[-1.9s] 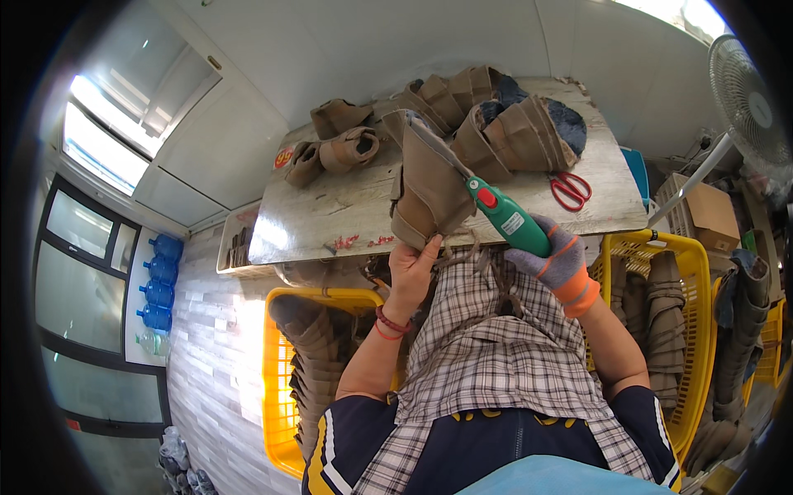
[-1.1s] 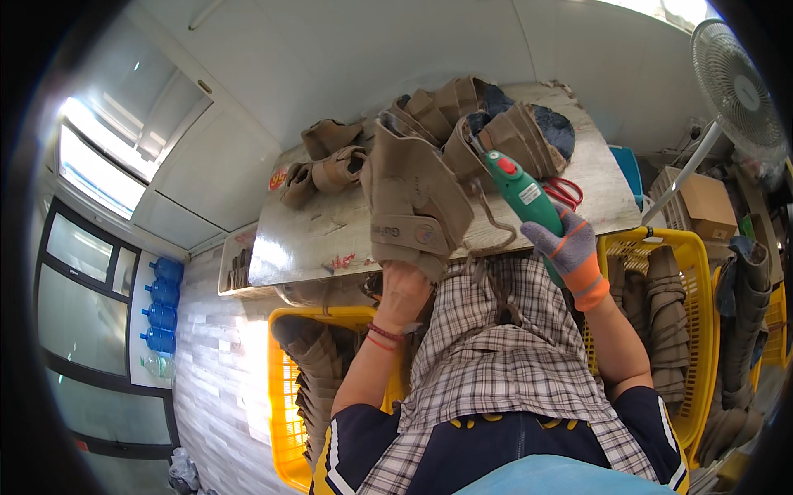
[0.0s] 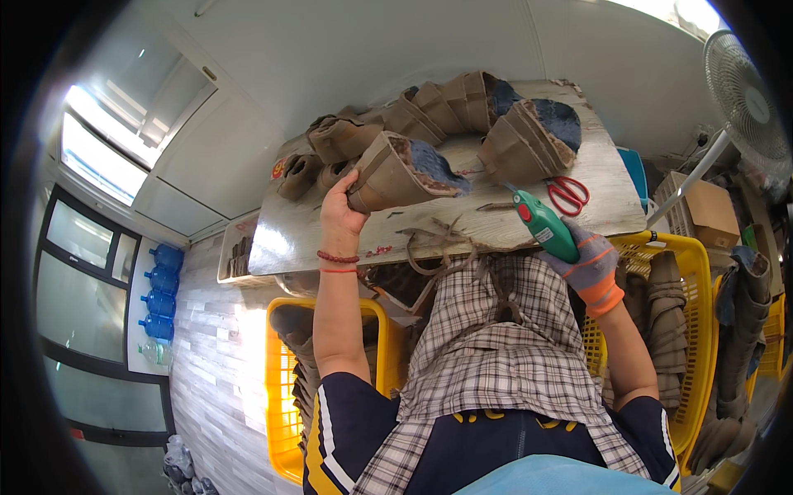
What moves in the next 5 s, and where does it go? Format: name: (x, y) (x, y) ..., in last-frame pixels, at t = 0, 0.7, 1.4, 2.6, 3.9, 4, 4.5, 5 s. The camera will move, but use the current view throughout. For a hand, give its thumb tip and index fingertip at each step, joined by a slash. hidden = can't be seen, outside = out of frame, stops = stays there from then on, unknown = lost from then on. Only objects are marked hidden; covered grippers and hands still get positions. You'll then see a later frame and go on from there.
green electric cutter: (544, 225) (544, 241) (528, 242) (531, 221) (597, 229) (597, 230) (550, 222) (540, 225)
brown boot upper: (399, 173) (431, 192) (439, 203) (455, 171) (384, 87) stops
brown boot upper: (503, 153) (503, 153) (503, 153) (503, 153) (508, 149) (500, 147) (381, 164) (417, 185)
left hand: (353, 170)/(362, 161) (379, 194)/(387, 190) (390, 205)/(399, 201) (471, 242)/(473, 229) (497, 149)/(496, 148) (489, 141)/(488, 134) (335, 170)/(348, 161) (367, 185)/(380, 178)
right hand: (548, 256)/(566, 220) (550, 264)/(567, 229) (534, 267)/(551, 228) (527, 258)/(541, 232) (589, 256)/(597, 248) (590, 256)/(601, 247) (551, 251)/(571, 213) (549, 251)/(566, 212)

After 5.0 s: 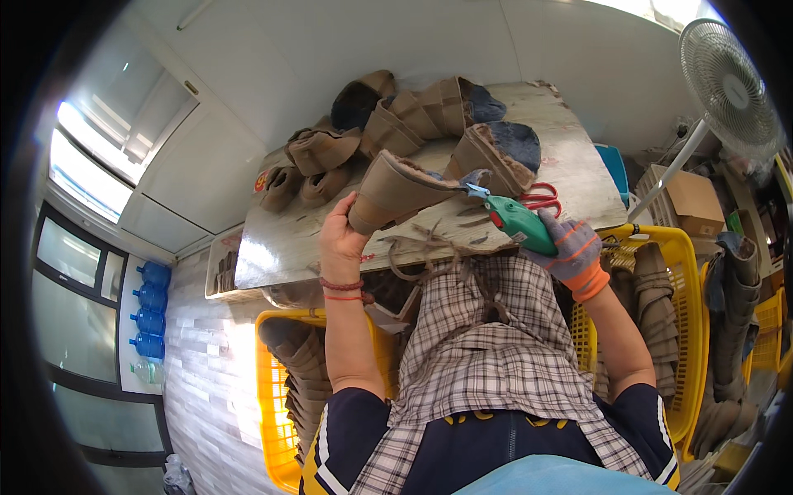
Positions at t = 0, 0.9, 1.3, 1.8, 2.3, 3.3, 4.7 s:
green electric cutter: (520, 225) (508, 225) (505, 215) (519, 202) (532, 181) (546, 204) (526, 222)
brown boot upper: (396, 192) (418, 175) (425, 168) (441, 164) (466, 181) (478, 186) (346, 93)
brown boot upper: (476, 161) (476, 161) (476, 161) hidden hidden hidden (389, 183)
left hand: (349, 194)/(361, 187) (371, 186)/(385, 167) (408, 204)/(405, 178) (445, 231)/(448, 217) (453, 253)/(468, 235) (461, 242)/(462, 223) (342, 189)/(353, 183)
right hand: (531, 250)/(545, 210) (508, 259)/(525, 216) (504, 253)/(517, 213) (517, 238)/(528, 211) (532, 212)/(538, 207) (541, 236)/(549, 218) (530, 249)/(546, 212)

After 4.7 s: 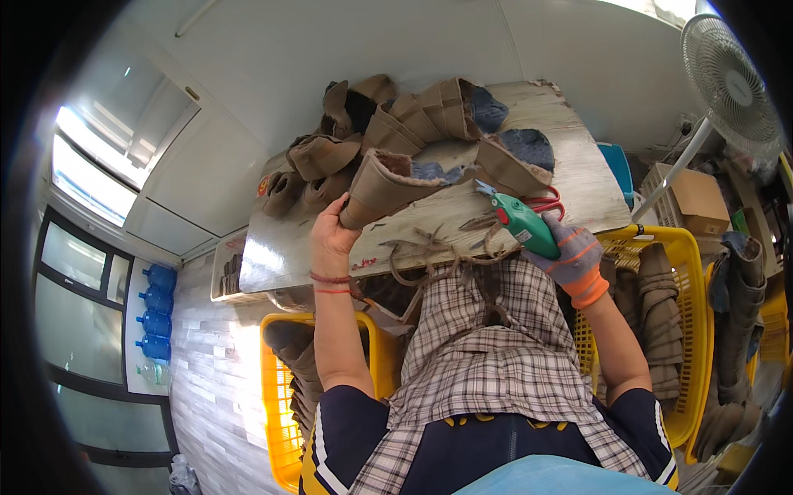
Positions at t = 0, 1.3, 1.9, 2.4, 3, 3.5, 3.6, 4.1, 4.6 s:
green electric cutter: (525, 225) (504, 239) (503, 219) (524, 203) (576, 205) (596, 217) (598, 216) (547, 223) (538, 232)
brown boot upper: (389, 187) (407, 188) (418, 176) (441, 170) (371, 92) (359, 102) stops
brown boot upper: (513, 167) (513, 167) (513, 167) (513, 167) (513, 167) (509, 160) (496, 148) (430, 182) (442, 187)
left hand: (342, 194)/(353, 187) (369, 215)/(372, 187) (414, 232)/(411, 204) (433, 252)/(446, 233) (366, 141)/(353, 125) (485, 155)/(487, 157) (468, 143)/(470, 143) (390, 173)/(392, 174) (402, 181)/(407, 183)
right hand: (530, 252)/(546, 215) (508, 271)/(522, 227) (502, 259)/(514, 218) (520, 239)/(530, 214) (571, 230)/(572, 221) (590, 241)/(598, 232) (591, 240)/(604, 226) (552, 249)/(571, 212) (544, 259)/(562, 220)

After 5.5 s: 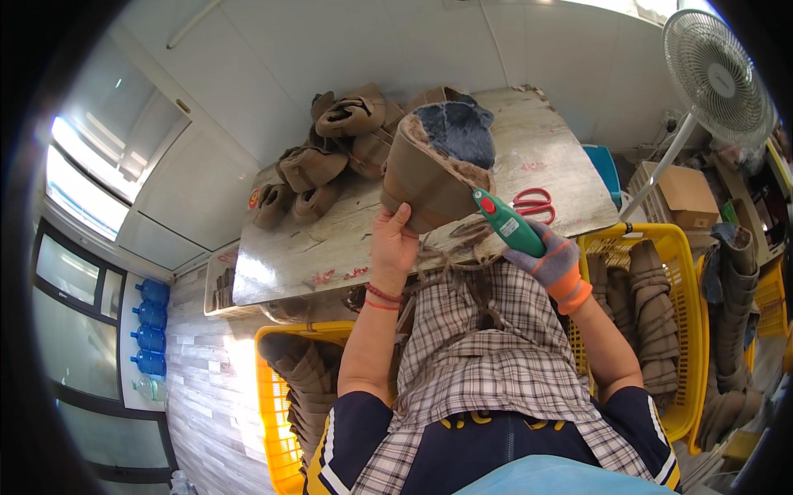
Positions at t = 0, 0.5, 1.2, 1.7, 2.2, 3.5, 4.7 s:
green electric cutter: (508, 223) (512, 206) (529, 196) (565, 181) (552, 176) (557, 183) (557, 183)
brown boot upper: (436, 168) (444, 167) (459, 174) (392, 72) (382, 77) (385, 91) (385, 91)
bunch of brown trimmed strips: (461, 247) (461, 247) (461, 247) (461, 247) (461, 247) (380, 247) (481, 285)
left hand: (405, 205)/(403, 182) (435, 221)/(431, 199) (440, 244)/(449, 232) (375, 107)/(371, 100) (375, 88)/(367, 76) (401, 254)/(396, 238) (435, 294)/(439, 285)
right hand: (507, 257)/(522, 219) (509, 240)/(523, 211) (526, 222)/(533, 213) (559, 193)/(577, 192) (555, 206)/(570, 183) (417, 265)/(427, 242) (579, 331)/(582, 322)

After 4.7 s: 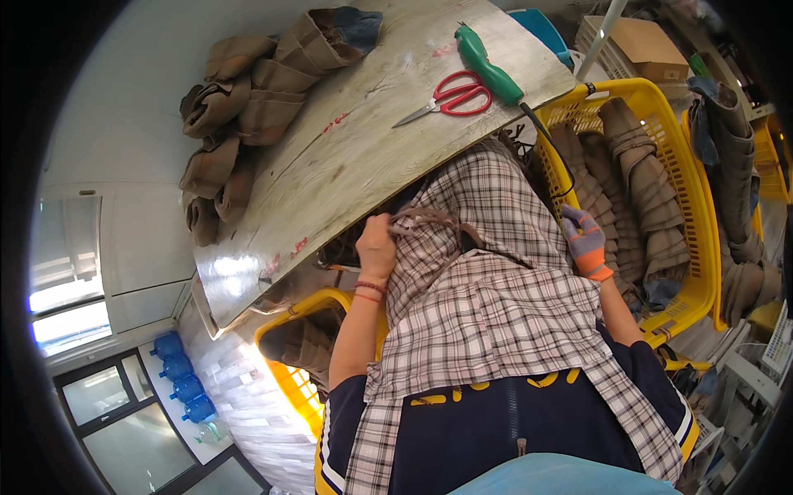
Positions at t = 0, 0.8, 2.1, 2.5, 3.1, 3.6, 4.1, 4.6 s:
bunch of brown trimmed strips: (419, 222) (412, 244) hidden hidden hidden hidden hidden hidden
long stack of brown boot uppers: (647, 186) (647, 186) (635, 186) (637, 187) (641, 194) (647, 197) (656, 207) (675, 186)
left hand: (389, 232)/(388, 220) (397, 245)/(397, 234) (385, 240)/(388, 241) (648, 104)/(646, 102) (611, 118)/(606, 97) (624, 131)/(603, 120) (628, 146)/(616, 146) (664, 134)/(658, 120)
right hand: (564, 220)/(565, 208) (560, 230)/(559, 220) (662, 298)/(667, 283) (669, 242)/(662, 241) (644, 267)/(639, 272) (656, 272)/(651, 269) (653, 259)/(648, 257) (665, 267)/(665, 255)

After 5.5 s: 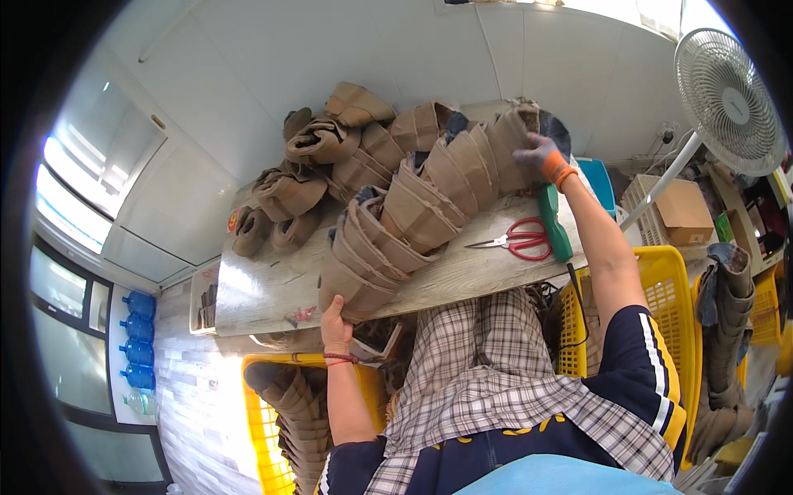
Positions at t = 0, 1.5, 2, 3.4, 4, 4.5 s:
green electric cutter: (554, 223) (529, 287) (515, 332) (461, 358) (439, 346) (440, 322)
short stack of brown boot uppers: (353, 282) (311, 348) (387, 339) (368, 348) (349, 336) (372, 331)
left hand: (339, 297)/(339, 285) (263, 369)/(271, 353) (335, 346)/(346, 335) (341, 392)/(339, 366) (391, 388)/(380, 376) (404, 389)/(405, 375)
right hand: (517, 148)/(521, 133) (532, 312)/(542, 283) (527, 345)/(534, 309) (475, 384)/(471, 345) (450, 378)/(451, 334) (447, 355)/(454, 322)

